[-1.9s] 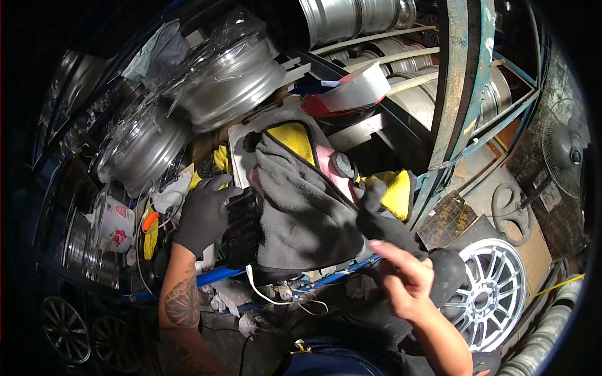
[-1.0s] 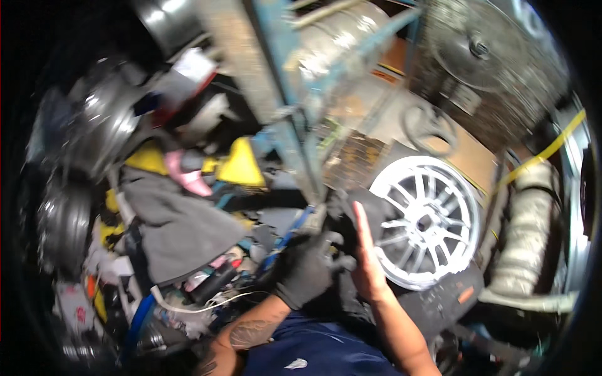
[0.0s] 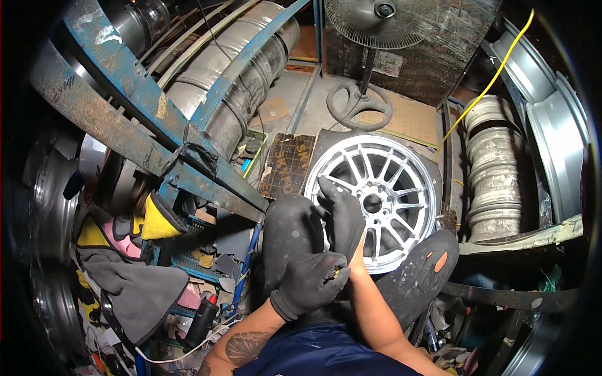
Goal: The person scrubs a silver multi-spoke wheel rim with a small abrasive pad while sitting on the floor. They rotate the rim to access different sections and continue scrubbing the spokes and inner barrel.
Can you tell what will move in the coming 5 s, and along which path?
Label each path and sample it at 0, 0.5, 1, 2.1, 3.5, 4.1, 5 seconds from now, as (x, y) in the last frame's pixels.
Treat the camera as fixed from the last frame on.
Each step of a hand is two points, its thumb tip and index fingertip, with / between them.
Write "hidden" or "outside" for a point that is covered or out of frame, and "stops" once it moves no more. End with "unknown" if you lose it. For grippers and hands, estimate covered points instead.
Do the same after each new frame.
small grey and yellow abrasive pad: (336, 273) (316, 246) (296, 220) (370, 286) (348, 287) (346, 249) (352, 256)
left hand: (345, 271)/(342, 260) (328, 248)/(328, 238) (310, 217)/(307, 219) (379, 291)/(373, 283) (363, 289)/(366, 280) (343, 247)/(343, 233) (347, 253)/(349, 241)
right hand: (320, 214)/(326, 183) (339, 247)/(351, 219) (346, 256)/(346, 207) (401, 215)/(383, 199) (414, 234)/(406, 220) (342, 267)/(350, 240) (359, 254)/(364, 252)

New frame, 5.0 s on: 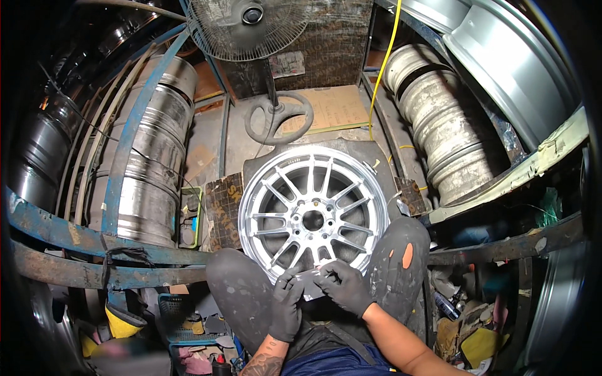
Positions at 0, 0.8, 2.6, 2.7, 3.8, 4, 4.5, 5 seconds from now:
left hand: (303, 285)/(301, 270) (306, 283)/(305, 274) (303, 276)/(300, 271) (302, 277)/(300, 271) (312, 282)/(310, 277) (311, 283)/(307, 278) (309, 287)/(305, 282) (308, 277)/(305, 275)
right hand: (317, 280)/(322, 274) (324, 272)/(322, 270) (316, 278)/(310, 269) (315, 279)/(310, 271) (321, 281)/(315, 276) (320, 282)/(313, 276) (318, 280)/(316, 278) (319, 275)/(314, 273)

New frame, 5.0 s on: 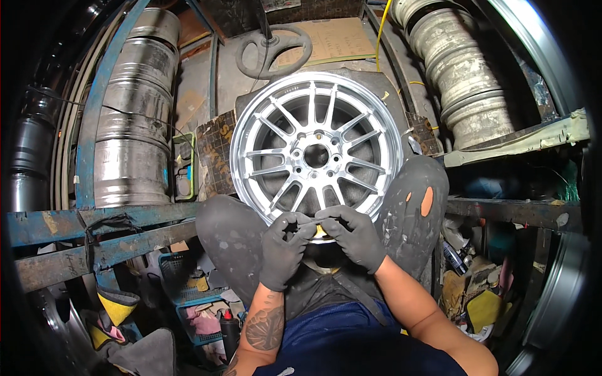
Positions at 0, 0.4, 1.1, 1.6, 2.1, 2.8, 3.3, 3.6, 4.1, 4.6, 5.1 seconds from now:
silver multi-spoke wheel rim: (316, 155) (316, 155) (316, 155) (316, 155) (316, 155) (316, 155) (317, 157) (320, 162) (322, 166) (322, 175) (322, 180)
small grey and yellow abrasive pad: (319, 229) (323, 229) (318, 225) (313, 224) (317, 223) (325, 227) (361, 201) (348, 208) (346, 209) (339, 227) hidden
left hand: (312, 225)/(308, 222) (315, 224)/(311, 218) (311, 222)/(306, 213) (308, 222)/(305, 216) (311, 226)/(307, 216) (312, 225)/(311, 221) (328, 247)/(322, 239) (326, 248)/(325, 247) (329, 248)/(329, 248) (329, 254)/(327, 254) (274, 111)/(262, 96)
right hand: (324, 222)/(318, 219) (325, 221)/(319, 223) (321, 221)/(316, 215) (320, 222)/(315, 215) (320, 223)/(317, 216) (332, 228)/(329, 221) (369, 209)/(367, 201) (357, 215)/(355, 208) (355, 215)/(352, 207) (344, 230)/(343, 225) (342, 237)/(349, 237)

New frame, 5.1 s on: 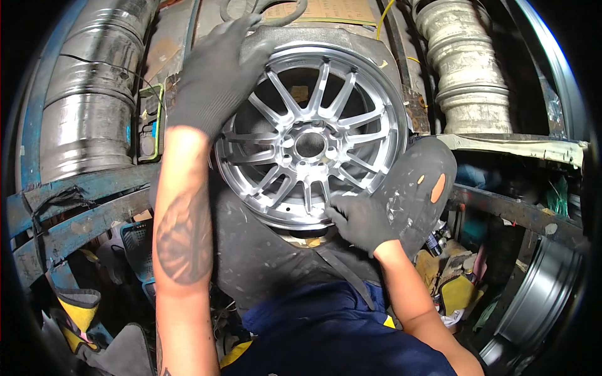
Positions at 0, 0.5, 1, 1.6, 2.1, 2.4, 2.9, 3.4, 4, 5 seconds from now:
silver multi-spoke wheel rim: (309, 144) (318, 145) stops
left hand: (273, 56)/(259, 39) (290, 62)/(272, 55) (285, 63)/(280, 56) (291, 63)/(286, 56) (290, 62)/(289, 57) (289, 63)/(288, 57) (288, 62)/(287, 55) (285, 61)/(288, 56) (290, 63)/(288, 53) (293, 58)/(294, 52)
right hand: (330, 210)/(337, 211) (330, 229)/(331, 224) (326, 229)/(327, 224) (329, 235)/(323, 226) (326, 232)/(323, 223) (327, 235)/(325, 222) (324, 232)/(323, 225) (324, 232)/(326, 227) (327, 226)/(332, 224) (311, 230)/(314, 227)

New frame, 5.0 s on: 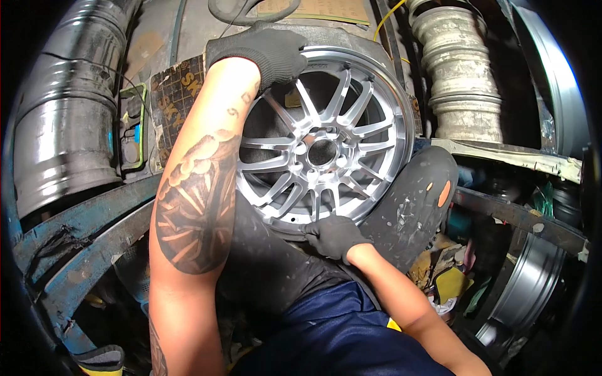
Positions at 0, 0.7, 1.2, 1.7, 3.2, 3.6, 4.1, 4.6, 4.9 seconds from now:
left hand: (303, 60)/(300, 53) (297, 61)/(297, 48) (300, 63)/(298, 56) (298, 62)/(297, 55) (296, 63)/(299, 52) (297, 63)/(302, 53) (298, 62)/(303, 52) (279, 63)/(265, 49) (279, 58)/(265, 47)
right hand: (316, 237)/(317, 233) (327, 233)/(328, 230) (315, 236)/(319, 233) (318, 236)/(318, 232) (318, 235)/(313, 231) (324, 238)/(320, 233) (324, 237)/(329, 232) (338, 234)/(333, 224) (343, 233)/(337, 222)

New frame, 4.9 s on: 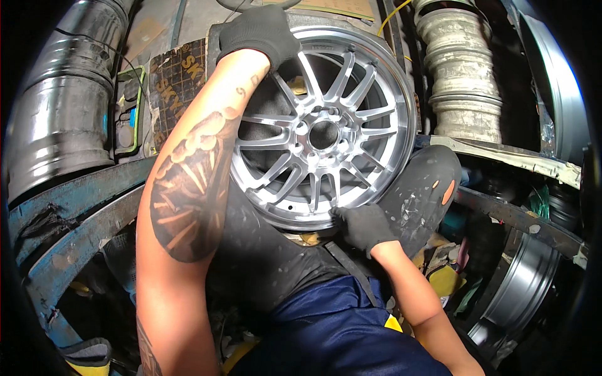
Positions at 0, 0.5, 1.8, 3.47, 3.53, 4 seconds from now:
silver multi-spoke wheel rim: (324, 133) (332, 126) stops
left hand: (293, 44)/(279, 32) (328, 33)/(312, 22) (330, 30)/(314, 23) (322, 30)/(314, 28) (327, 32)/(319, 30) (327, 33)/(315, 29)
right hand: (343, 226)/(337, 215) (328, 215)/(328, 212) (336, 219)/(334, 209) (332, 221)/(323, 215) (339, 220)/(329, 214) (321, 218)/(321, 212)

